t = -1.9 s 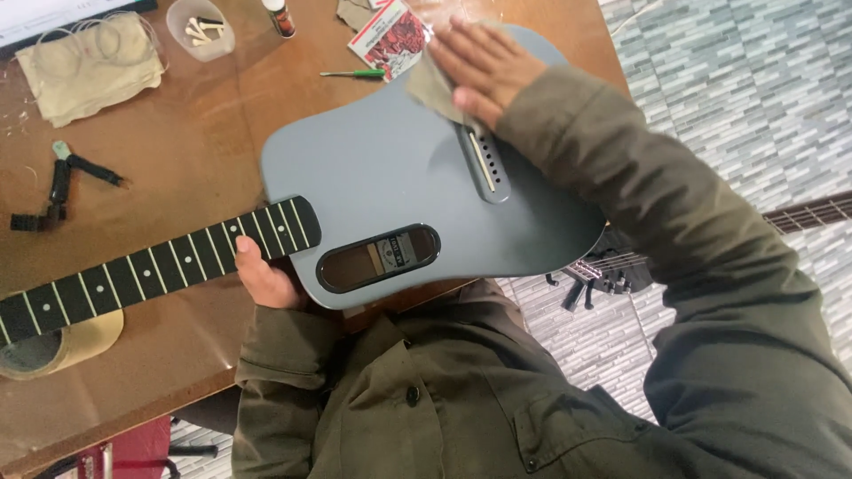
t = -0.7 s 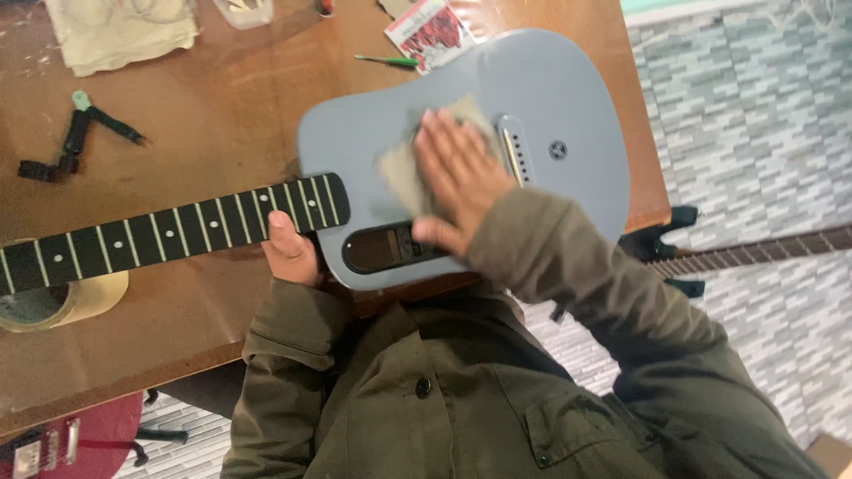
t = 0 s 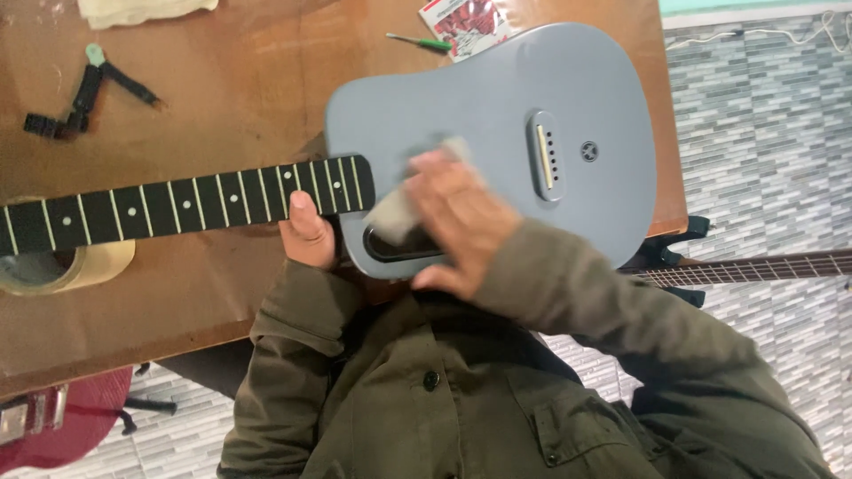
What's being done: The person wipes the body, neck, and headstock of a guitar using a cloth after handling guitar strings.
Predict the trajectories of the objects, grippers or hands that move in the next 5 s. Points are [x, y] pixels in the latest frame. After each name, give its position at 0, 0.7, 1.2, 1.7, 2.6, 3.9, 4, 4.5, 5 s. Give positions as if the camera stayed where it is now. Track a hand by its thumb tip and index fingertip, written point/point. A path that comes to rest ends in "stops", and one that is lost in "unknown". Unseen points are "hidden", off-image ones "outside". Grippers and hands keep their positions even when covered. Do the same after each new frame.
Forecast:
grey-green wiping cloth: [415, 197] [489, 162] [364, 156] [355, 134] [529, 96] [546, 68] [578, 67] [598, 166] [554, 136]
left hand: [298, 203]/[325, 201] [298, 198]/[329, 212] [295, 206]/[288, 201] [294, 201]/[302, 169] [291, 199]/[310, 224] [297, 216]/[291, 207] [304, 206]/[303, 198] stops
right hand: [413, 289]/[413, 176] [455, 203]/[507, 107] [356, 211]/[332, 105] [348, 202]/[311, 107] [475, 163]/[509, 80] [499, 131]/[520, 49] [554, 125]/[565, 58] [574, 232]/[578, 152] [533, 216]/[529, 133]

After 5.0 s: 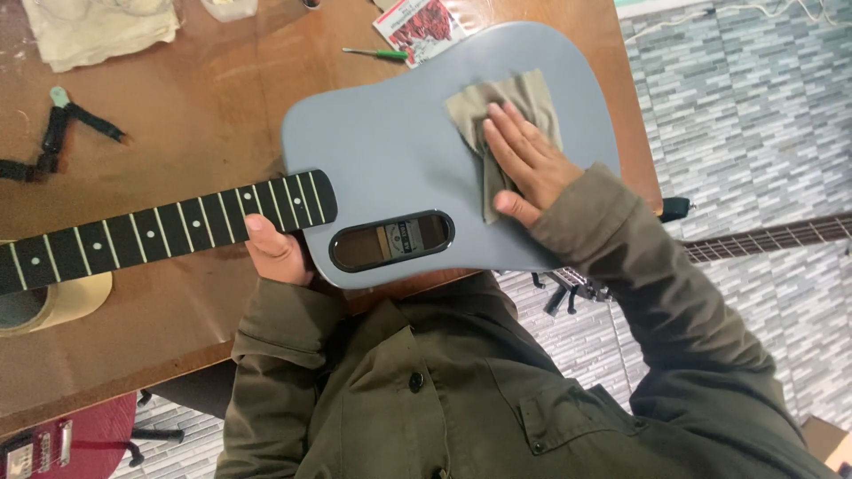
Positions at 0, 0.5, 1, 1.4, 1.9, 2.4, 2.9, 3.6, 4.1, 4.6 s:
grey-green wiping cloth: [503, 133] [517, 151] [538, 214] [515, 156] [553, 123] [496, 43] [577, 150] [375, 234] [389, 231] [359, 235]
left hand: [277, 227]/[285, 215] [272, 225]/[288, 210] [265, 227]/[290, 211] [257, 224]/[292, 204] [250, 212]/[300, 200] [246, 222]/[241, 207] [261, 222]/[269, 202] [264, 224]/[264, 205] [265, 226]/[264, 239] [338, 224]/[311, 216]
right hand: [492, 212]/[480, 133] [470, 228]/[488, 140] [485, 295]/[505, 203] [453, 217]/[485, 137] [526, 153]/[559, 89] [463, 91]/[462, 29] [577, 183]/[585, 115] [351, 346]/[333, 254] [369, 318]/[357, 231] [339, 342]/[323, 249]

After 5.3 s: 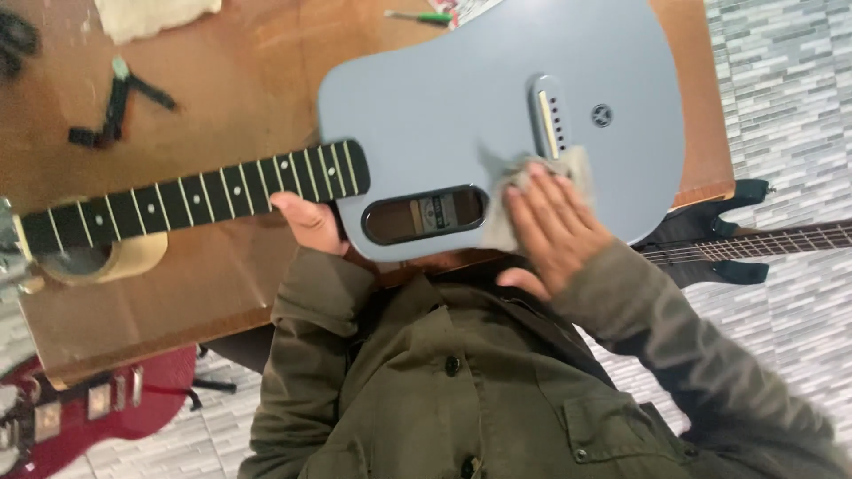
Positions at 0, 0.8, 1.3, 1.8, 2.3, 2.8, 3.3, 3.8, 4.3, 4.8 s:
grey-green wiping cloth: [535, 197] [524, 131] [634, 117] [630, 83] [536, 166] [614, 144] [466, 173] [314, 185] [305, 171] [319, 177]
left hand: [297, 196]/[293, 190] [269, 197]/[277, 207] [286, 203]/[290, 196] [294, 199]/[293, 176] [298, 197]/[290, 193] [282, 180]/[296, 165] [325, 184]/[316, 179] [291, 220]/[245, 177] [276, 209]/[251, 179] [264, 212]/[254, 189]
right hand: [489, 282]/[508, 187] [474, 227]/[494, 113] [595, 173]/[623, 89] [582, 163]/[588, 73] [496, 256]/[500, 146] [570, 224]/[597, 123] [451, 233]/[428, 170] [352, 208]/[303, 137] [331, 258]/[270, 178] [356, 279]/[290, 197]

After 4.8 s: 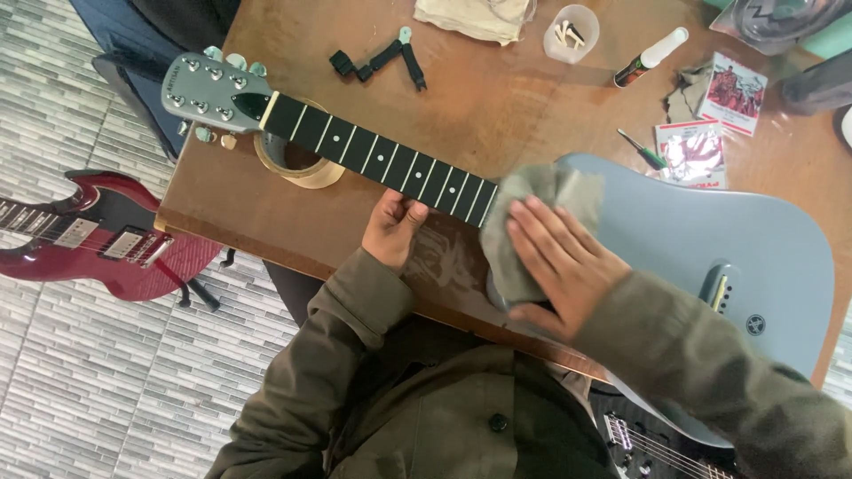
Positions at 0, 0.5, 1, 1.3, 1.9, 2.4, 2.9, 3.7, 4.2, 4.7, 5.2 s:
grey-green wiping cloth: [538, 224] [535, 229] [490, 206] [552, 231] [548, 213] [498, 205] [426, 198] [355, 169] [304, 154] [271, 130] [257, 131]
blue-grey acoustic guitar: [588, 246] [592, 252] [594, 244] [593, 249] [584, 249] [562, 232] [550, 239] [550, 240] [564, 240] [555, 239] [552, 245]
left hand: [419, 201]/[419, 178] [406, 209]/[403, 181] [396, 204]/[398, 176] [409, 208]/[409, 186] [403, 210]/[403, 189] [410, 198]/[416, 177] [414, 199]/[424, 192] [398, 192]/[400, 170] [422, 215]/[412, 222] [410, 210]/[402, 219] [405, 204]/[425, 201]
right hand: [501, 319]/[503, 222] [511, 326]/[509, 229] [470, 296]/[473, 189] [528, 326]/[541, 232] [523, 304]/[519, 213] [471, 299]/[458, 212] [426, 276]/[412, 184] [360, 234]/[336, 148] [311, 224]/[276, 140] [272, 182]/[232, 93] [302, 194]/[250, 122]

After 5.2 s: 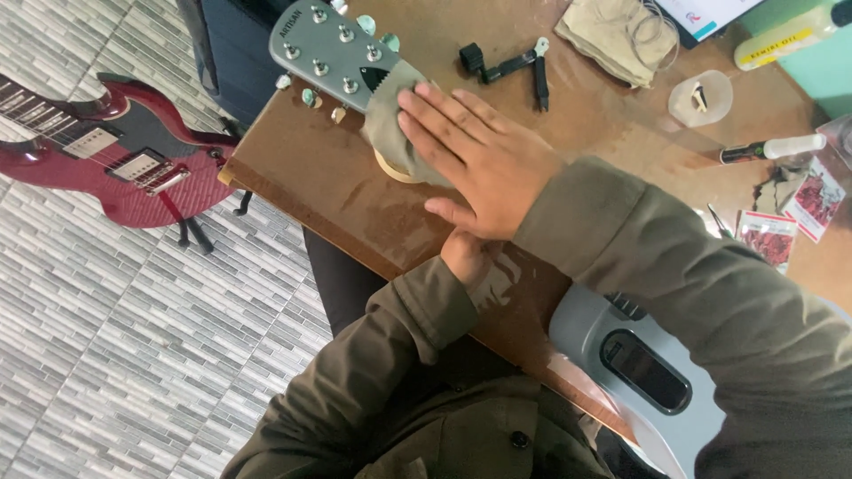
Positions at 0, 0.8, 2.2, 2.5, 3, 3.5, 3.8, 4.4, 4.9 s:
grey-green wiping cloth: [403, 122] [412, 117] [747, 363] [817, 354] outside [768, 452] [788, 371] [678, 278] [406, 92]
blue-grey acoustic guitar: [652, 317] [654, 318] [647, 309] [642, 307] [650, 311] [657, 306] [649, 312] [694, 330] [632, 314]
left hand: [498, 226]/[517, 228] [499, 236]/[513, 213] [466, 218]/[480, 203] [476, 221]/[486, 213] [497, 228]/[498, 230] [510, 233]/[519, 223] [502, 230]/[500, 231] [510, 228]/[526, 235] [471, 203]/[479, 167]
right hand: [425, 201]/[401, 112] [435, 208]/[399, 126] [714, 416]/[730, 388] [755, 400]/[781, 376] [851, 435]/[848, 397] outside/[741, 458] [725, 400]/[748, 367] [723, 317]/[733, 292] [435, 124]/[411, 77]

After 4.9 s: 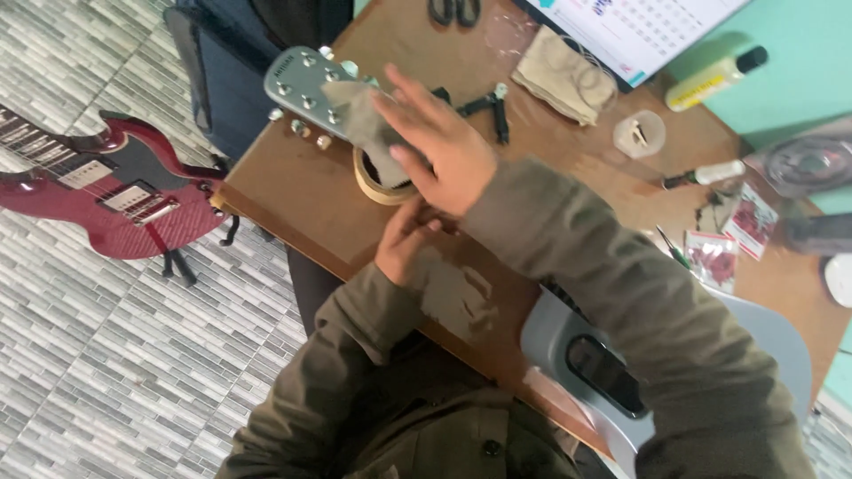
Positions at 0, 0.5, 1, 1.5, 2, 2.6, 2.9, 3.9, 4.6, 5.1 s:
grey-green wiping cloth: [369, 122] [344, 110] [342, 116] [347, 120] [333, 113] [277, 78] [268, 73] [272, 60] [327, 80] [341, 101]
blue-grey acoustic guitar: [586, 314] [597, 311] [587, 294] [584, 293] [586, 294] [569, 293] [570, 295] [562, 290] [570, 295] [582, 298]
left hand: [437, 221]/[443, 189] [431, 222]/[443, 200] [459, 215]/[463, 195] [458, 217]/[465, 208] [459, 215]/[467, 208] [459, 217]/[466, 197] [460, 217]/[466, 199] [460, 217]/[466, 191] [458, 217]/[465, 194] [462, 217]/[467, 198]
right hand: [396, 149]/[372, 110] [358, 175]/[339, 123] [365, 169]/[347, 118] [370, 172]/[351, 119] [358, 168]/[337, 116] [280, 110]/[269, 83] [280, 113]/[272, 77] [279, 65]/[283, 58] [341, 52]/[311, 50] [363, 77]/[324, 67]

